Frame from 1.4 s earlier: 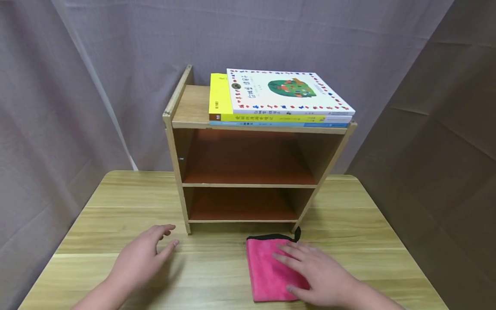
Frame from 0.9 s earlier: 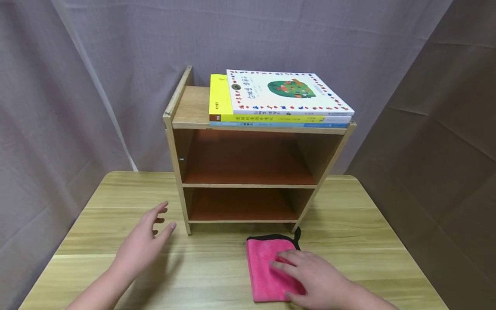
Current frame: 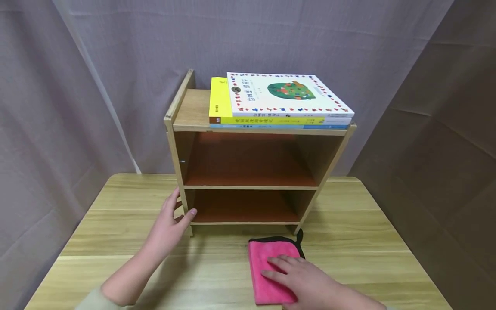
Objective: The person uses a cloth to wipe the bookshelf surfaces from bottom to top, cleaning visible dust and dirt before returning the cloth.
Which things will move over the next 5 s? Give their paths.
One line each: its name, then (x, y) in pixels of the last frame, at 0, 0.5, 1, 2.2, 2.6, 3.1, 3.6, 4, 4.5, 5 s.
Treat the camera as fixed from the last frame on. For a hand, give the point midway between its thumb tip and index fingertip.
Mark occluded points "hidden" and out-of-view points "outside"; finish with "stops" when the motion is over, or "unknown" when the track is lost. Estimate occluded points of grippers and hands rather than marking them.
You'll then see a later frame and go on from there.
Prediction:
pink cloth with black trim: (277, 271) (277, 271) (277, 268) (277, 262) (278, 265) (278, 263) (279, 257) (280, 252) (281, 245) (283, 241)
right hand: (278, 286) (277, 288) (280, 282) (281, 273) (280, 273) (280, 270) (280, 265) (281, 259) (281, 253) (283, 249)

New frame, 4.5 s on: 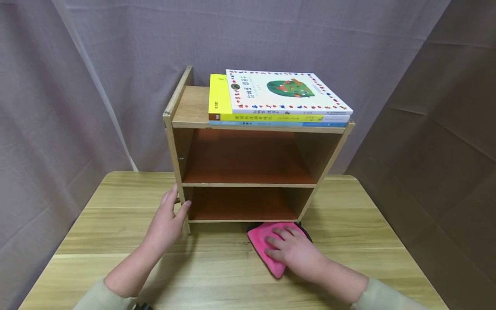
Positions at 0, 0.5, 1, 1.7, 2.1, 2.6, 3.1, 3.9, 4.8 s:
pink cloth with black trim: (279, 243) (281, 239) (283, 238) (279, 239) (277, 238) (274, 236) (268, 235) (252, 235) (234, 233)
right hand: (279, 250) (281, 246) (284, 243) (281, 242) (280, 242) (278, 239) (275, 238) (258, 239) (243, 236)

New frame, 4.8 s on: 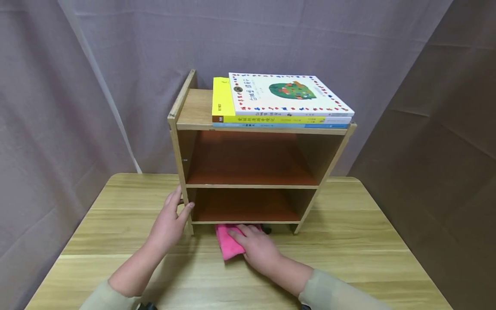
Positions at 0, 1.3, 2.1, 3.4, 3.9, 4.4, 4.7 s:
pink cloth with black trim: (236, 234) (220, 231) (213, 232) (212, 236) (216, 237) (221, 239) (227, 243)
right hand: (245, 237) (222, 232) (210, 232) (216, 241) (219, 239) (227, 243) (234, 247)

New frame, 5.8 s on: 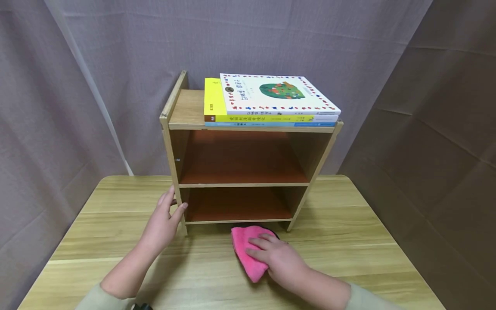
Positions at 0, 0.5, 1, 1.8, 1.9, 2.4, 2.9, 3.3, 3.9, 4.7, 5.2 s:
pink cloth with black trim: (255, 248) (277, 248) (298, 249) (316, 243) (317, 241) (315, 229) (311, 228) (307, 235) (299, 236) (295, 237) (294, 238)
right hand: (266, 252) (290, 252) (311, 254) (330, 248) (330, 246) (327, 233) (319, 222) (309, 227) (304, 231) (296, 236) (294, 241)

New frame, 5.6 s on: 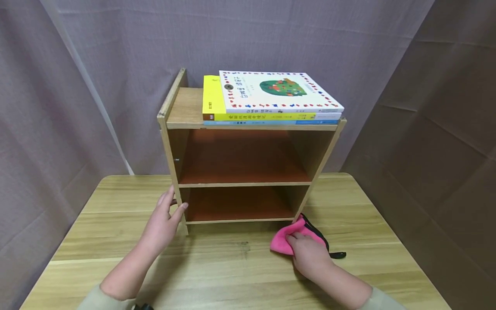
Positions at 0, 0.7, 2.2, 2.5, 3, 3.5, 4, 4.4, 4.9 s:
pink cloth with black trim: (298, 239) (302, 240) (289, 226) (284, 220) (280, 222) (280, 226) (279, 228) (276, 227) (272, 227)
right hand: (297, 242) (309, 244) (298, 235) (292, 226) (285, 227) (282, 236) (280, 240) (274, 240) (269, 238)

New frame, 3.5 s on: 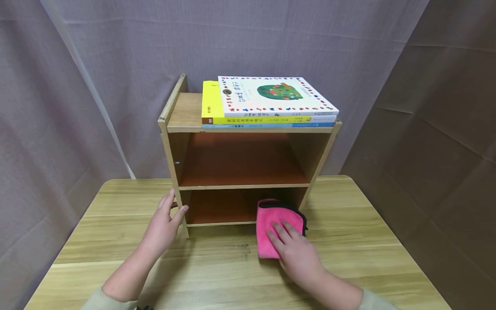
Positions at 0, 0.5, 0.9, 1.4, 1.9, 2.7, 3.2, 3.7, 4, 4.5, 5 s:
pink cloth with black trim: (280, 228) (279, 230) (275, 229) (272, 229) (268, 228) (258, 228) (250, 228) (242, 229) (238, 229) (228, 229) (218, 230)
right hand: (281, 238) (279, 241) (274, 242) (269, 239) (264, 239) (253, 237) (246, 238) (239, 238) (234, 239) (223, 240) (215, 242)

